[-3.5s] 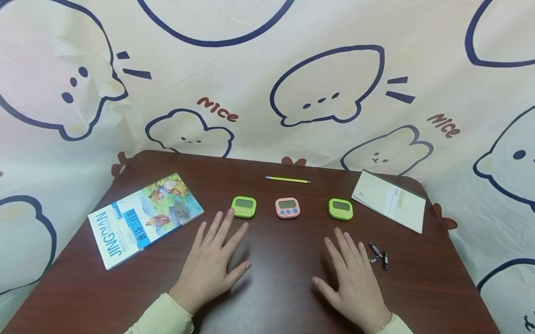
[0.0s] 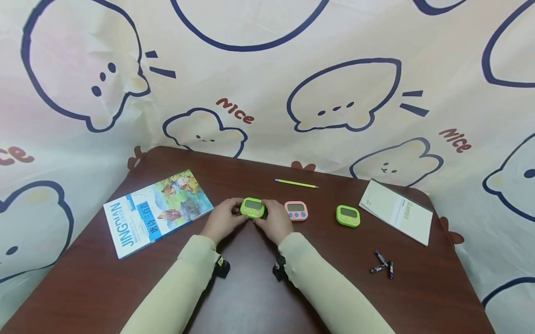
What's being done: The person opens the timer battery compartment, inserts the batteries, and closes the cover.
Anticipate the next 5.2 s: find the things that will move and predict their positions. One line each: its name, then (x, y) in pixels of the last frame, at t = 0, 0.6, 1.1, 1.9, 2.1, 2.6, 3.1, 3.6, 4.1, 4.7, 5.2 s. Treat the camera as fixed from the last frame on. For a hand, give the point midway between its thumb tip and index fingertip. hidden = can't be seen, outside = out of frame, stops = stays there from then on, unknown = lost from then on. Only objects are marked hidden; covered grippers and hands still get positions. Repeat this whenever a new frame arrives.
green digital timer: (252, 208) (256, 212) (269, 218) (290, 215) (289, 218) (291, 221) (290, 223) (289, 225) (288, 224) (289, 226) (291, 228)
left hand: (241, 209) (245, 213) (257, 218) (277, 217) (277, 219) (279, 221) (276, 221) (275, 225) (275, 223) (275, 224) (279, 227)
right hand: (252, 210) (257, 215) (270, 219) (292, 217) (291, 220) (293, 222) (294, 222) (293, 223) (295, 222) (294, 227) (298, 226)

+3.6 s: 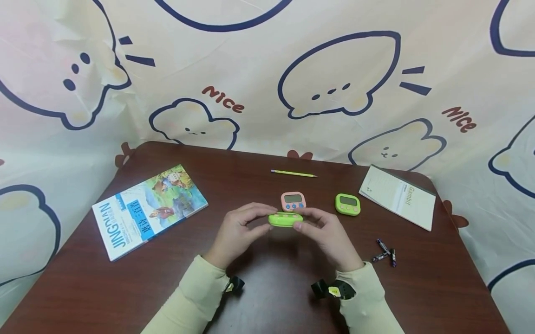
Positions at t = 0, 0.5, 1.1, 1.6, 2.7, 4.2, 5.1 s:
green digital timer: (285, 220) (284, 219) (284, 221) (287, 222) (291, 232) (291, 233) (292, 240)
green battery cover: hidden hidden hidden (288, 209) (291, 219) (290, 220) (291, 225)
left hand: (270, 221) (269, 219) (269, 220) (274, 223) (283, 232) (284, 233) (283, 239)

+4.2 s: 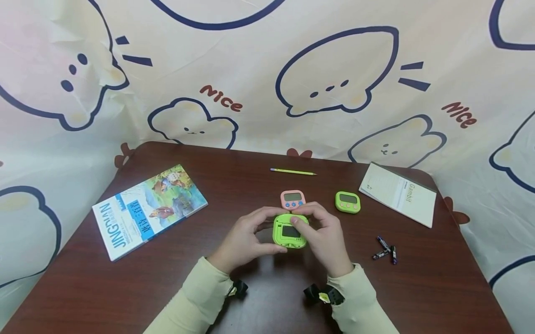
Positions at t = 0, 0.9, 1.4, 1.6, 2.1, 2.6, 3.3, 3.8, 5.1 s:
green digital timer: (290, 232) (291, 238) (290, 234) (285, 230) (277, 223) stops
green battery cover: (289, 218) (290, 223) (295, 218) (301, 214) (307, 210) (301, 230) (301, 241) stops
left hand: (283, 231) (282, 238) (281, 235) (277, 231) (269, 224) stops
right hand: (285, 216) (288, 221) (297, 217) (303, 212) (304, 212) (303, 228) (302, 241) (304, 244) (334, 240)

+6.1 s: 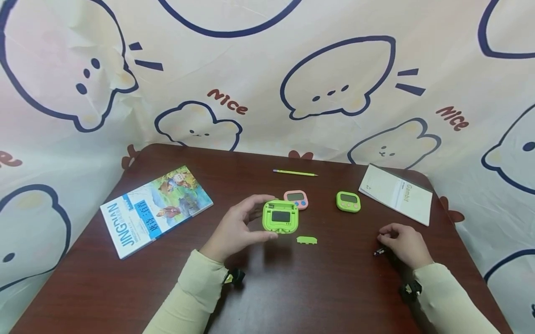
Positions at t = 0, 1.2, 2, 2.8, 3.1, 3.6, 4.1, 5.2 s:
green digital timer: (280, 216) (283, 219) (291, 222) (292, 222) (293, 222) (296, 226) (296, 226) (291, 224)
small black battery: hidden (377, 224) (323, 212) (296, 211) (295, 211) (296, 216) (297, 215) (292, 214)
left hand: (271, 218) (275, 220) (281, 223) (283, 223) (284, 223) (288, 227) (290, 227) (287, 224)
right hand: (375, 236) (380, 226) (327, 214) (304, 210) stops

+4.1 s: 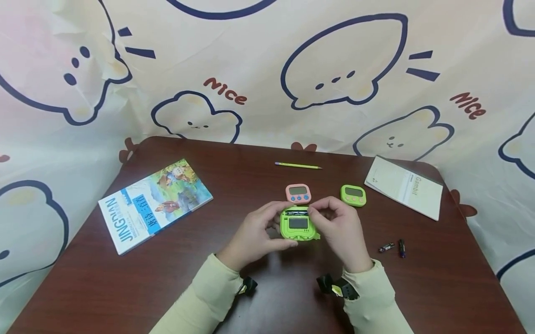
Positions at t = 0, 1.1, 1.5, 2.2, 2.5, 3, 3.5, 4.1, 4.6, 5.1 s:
green battery cover: (317, 236) (317, 236) (317, 236) (310, 235) (311, 230) (307, 206) (303, 205) (296, 215) (292, 210) (291, 210)
right hand: (305, 210) (302, 207) (305, 216) (308, 235) (308, 233) (311, 206) (309, 206) (298, 214) (290, 223) (288, 224)

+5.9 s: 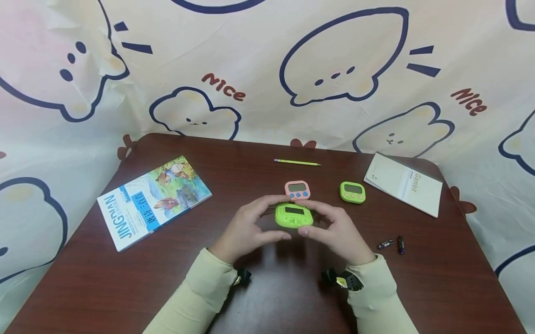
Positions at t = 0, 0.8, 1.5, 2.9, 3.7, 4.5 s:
green digital timer: (293, 216) (292, 217) (286, 216) (268, 201) (255, 190) (256, 190)
left hand: (285, 219) (282, 219) (275, 212) (255, 202) (242, 192) (246, 191)
right hand: (291, 216) (291, 220) (283, 220) (270, 203) (256, 193) (265, 197)

